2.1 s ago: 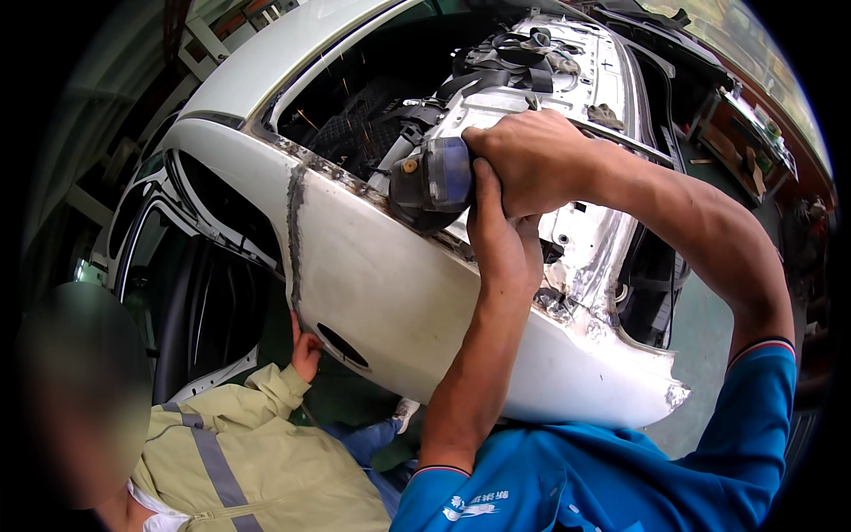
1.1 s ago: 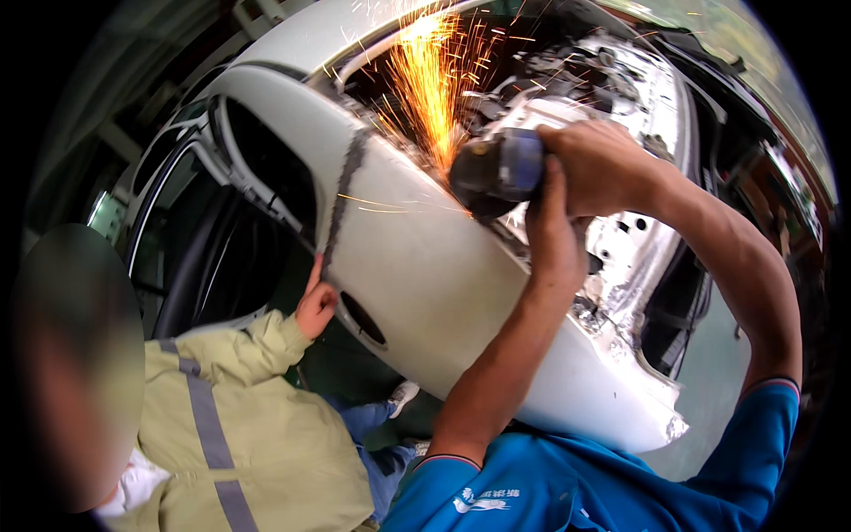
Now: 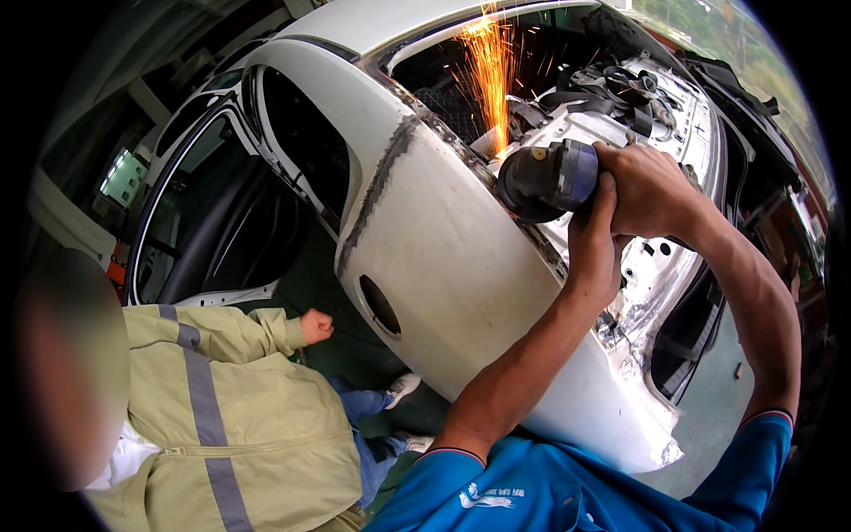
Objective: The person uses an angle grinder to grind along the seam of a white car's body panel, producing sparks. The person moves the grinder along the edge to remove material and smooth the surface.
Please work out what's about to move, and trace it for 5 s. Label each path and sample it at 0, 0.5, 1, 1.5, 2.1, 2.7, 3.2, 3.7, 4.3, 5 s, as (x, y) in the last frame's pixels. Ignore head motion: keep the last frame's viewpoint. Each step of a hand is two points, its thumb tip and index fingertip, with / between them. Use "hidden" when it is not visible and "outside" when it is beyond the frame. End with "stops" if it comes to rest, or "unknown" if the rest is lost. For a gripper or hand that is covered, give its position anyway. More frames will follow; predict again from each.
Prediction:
blue and black angle grinder: (566, 177) (566, 173) (576, 177) (562, 173) (554, 170) (555, 171) (557, 172) (551, 169) (543, 166) (555, 168)
left hand: (599, 174)/(617, 166) (596, 172)/(615, 166) (606, 179)/(625, 169) (591, 175)/(615, 166) (580, 170)/(609, 161) (579, 172)/(609, 161) (578, 172)/(607, 162) (575, 170)/(606, 160) (566, 168)/(599, 157) (577, 169)/(609, 157)

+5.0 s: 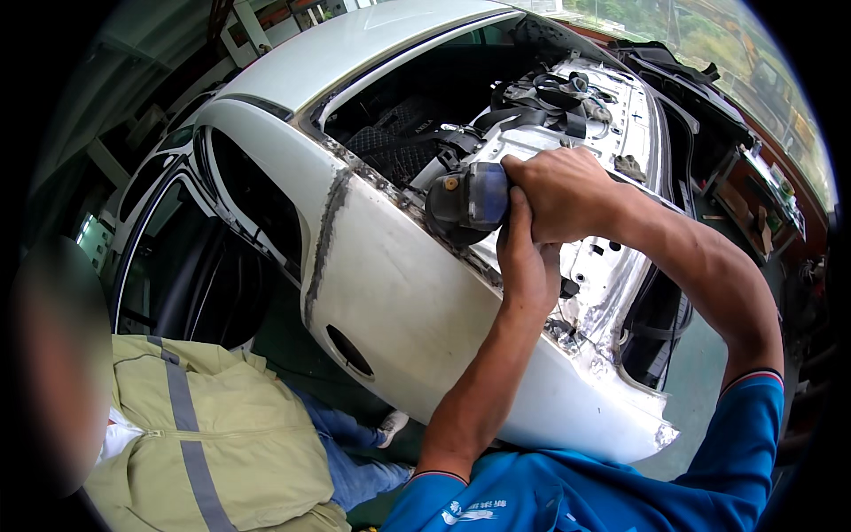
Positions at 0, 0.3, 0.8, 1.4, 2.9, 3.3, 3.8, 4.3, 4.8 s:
blue and black angle grinder: (483, 196) (475, 194) (470, 198) (465, 203) (517, 179) (502, 191) (469, 198) (461, 197) (460, 202)
left hand: (503, 192)/(536, 172) (495, 194)/(531, 171) (490, 201)/(526, 170) (485, 207)/(519, 173) (555, 184)/(562, 165) (525, 190)/(553, 171) (488, 194)/(527, 168) (481, 196)/(515, 162) (480, 200)/(518, 163)
right hand: (537, 211)/(529, 185) (534, 211)/(525, 185) (526, 212)/(519, 185) (514, 213)/(510, 187) (563, 204)/(549, 168) (552, 209)/(546, 180) (530, 209)/(521, 183) (513, 204)/(504, 175) (513, 206)/(506, 178)

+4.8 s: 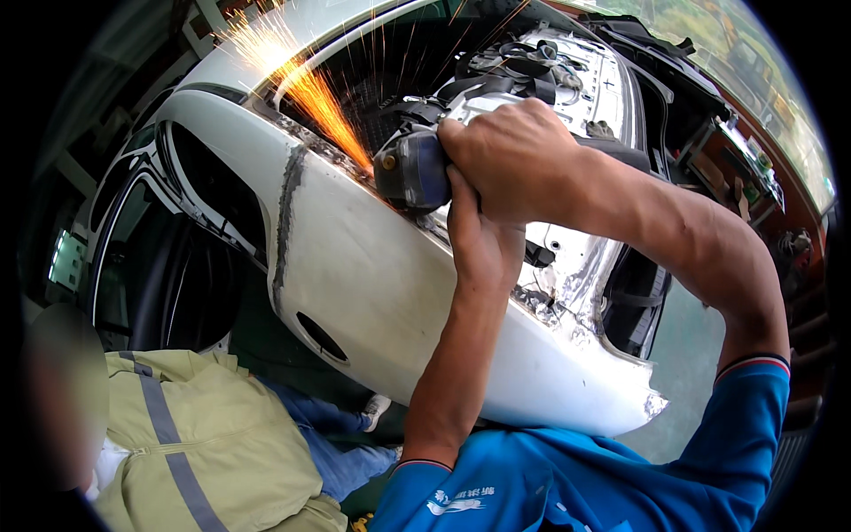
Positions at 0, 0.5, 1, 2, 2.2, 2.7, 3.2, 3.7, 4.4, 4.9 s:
blue and black angle grinder: (422, 170) (434, 162) (427, 166) (420, 166) (423, 167) (436, 149) (405, 140) (397, 138) stops
left hand: (443, 166)/(483, 126) (454, 158)/(497, 123) (449, 161)/(492, 129) (440, 165)/(479, 126) (443, 164)/(483, 127) (457, 144)/(494, 118) (422, 134)/(463, 112) (415, 132)/(457, 104) (418, 133)/(459, 107) (413, 133)/(451, 105)
right hand: (480, 171)/(472, 142) (491, 166)/(487, 139) (489, 172)/(484, 145) (482, 173)/(470, 143) (483, 173)/(473, 143) (495, 160)/(486, 128) (468, 158)/(451, 124) (459, 150)/(445, 119) (458, 152)/(445, 121) (456, 151)/(445, 127)

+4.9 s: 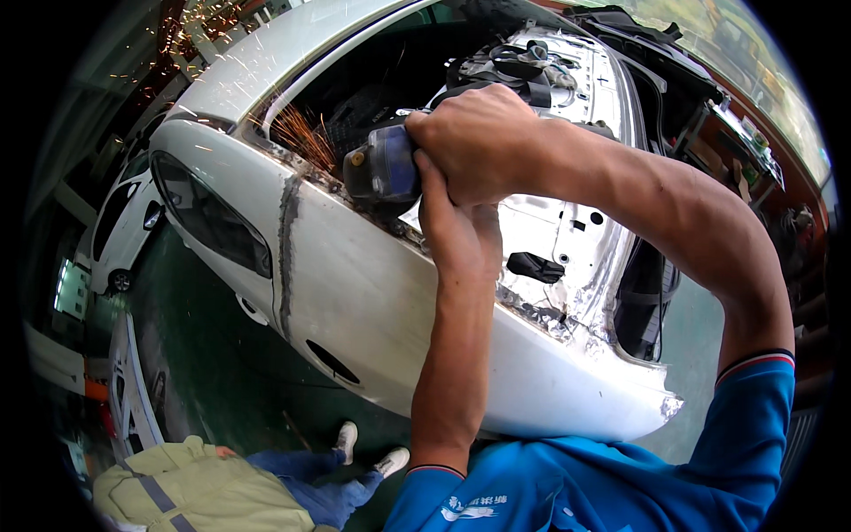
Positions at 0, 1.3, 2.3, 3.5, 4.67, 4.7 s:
blue and black angle grinder: (391, 165) (386, 164) (377, 167) (373, 167) (368, 174) (364, 173)
left hand: (408, 159)/(445, 124) (406, 157)/(438, 122) (394, 159)/(429, 123) (392, 163)/(423, 120) (387, 171)/(415, 125) (385, 171)/(415, 125)
right hand: (456, 173)/(441, 147) (455, 172)/(444, 152) (443, 172)/(433, 149) (434, 164)/(426, 140) (429, 167)/(418, 144) (427, 168)/(416, 144)

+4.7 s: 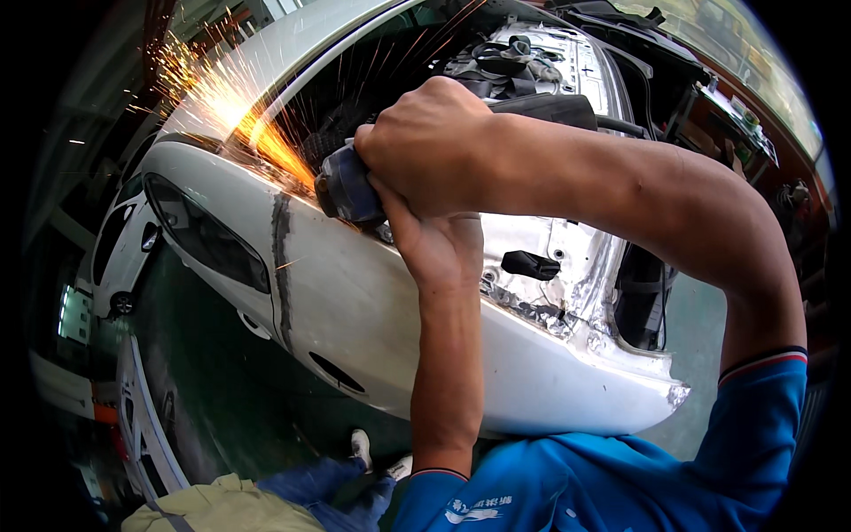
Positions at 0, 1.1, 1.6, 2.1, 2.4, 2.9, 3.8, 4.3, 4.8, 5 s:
blue and black angle grinder: (351, 184) (346, 189) (367, 179) (350, 188) (346, 189) (347, 188) (448, 149) (345, 122) (344, 161) (347, 159)
left hand: (371, 181)/(398, 132) (362, 187)/(391, 135) (388, 169)/(416, 120) (369, 187)/(396, 134) (367, 190)/(390, 137) (375, 187)/(395, 135) (467, 151)/(537, 134) (352, 110)/(415, 67) (358, 149)/(408, 114) (360, 148)/(410, 117)
right hand: (412, 174)/(401, 151) (402, 177)/(399, 156) (421, 164)/(412, 140) (401, 173)/(398, 154) (391, 172)/(395, 157) (398, 172)/(403, 157) (531, 212)/(515, 145) (424, 131)/(403, 96) (408, 163)/(396, 138) (409, 163)/(396, 137)

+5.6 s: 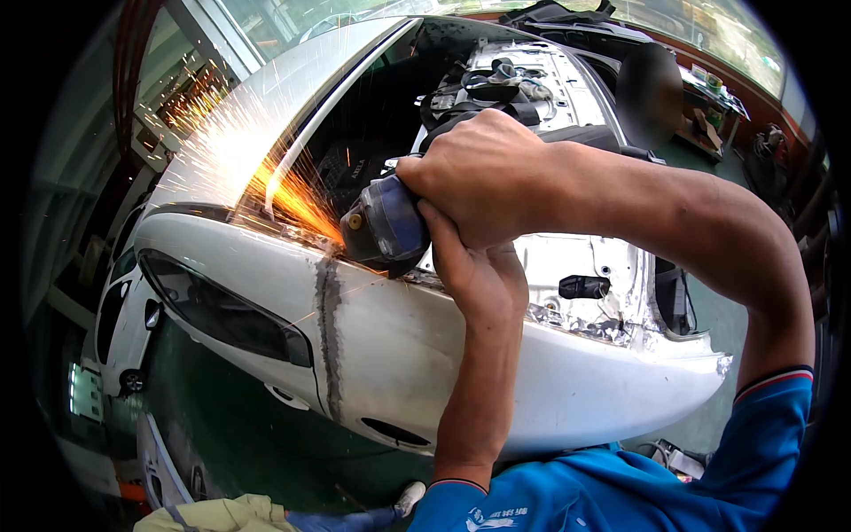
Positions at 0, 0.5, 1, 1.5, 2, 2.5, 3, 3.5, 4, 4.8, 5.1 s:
blue and black angle grinder: (392, 219) (390, 222) (390, 221) (393, 215) (386, 217) (382, 221) (380, 223) (384, 209) (380, 226) (388, 202) (387, 220)
left hand: (415, 209)/(441, 162) (414, 213)/(432, 161) (416, 208)/(433, 157) (417, 200)/(437, 151) (408, 208)/(423, 157) (403, 211)/(417, 158) (399, 213)/(416, 161) (410, 201)/(424, 147) (400, 218)/(408, 163) (413, 207)/(423, 150) (411, 219)/(421, 161)
right hand: (466, 216)/(441, 187) (467, 213)/(442, 187) (465, 206)/(443, 183) (456, 194)/(439, 176) (450, 195)/(430, 179) (447, 196)/(428, 178) (443, 200)/(423, 180) (449, 184)/(431, 167) (442, 199)/(424, 181) (460, 180)/(444, 163) (447, 192)/(436, 176)

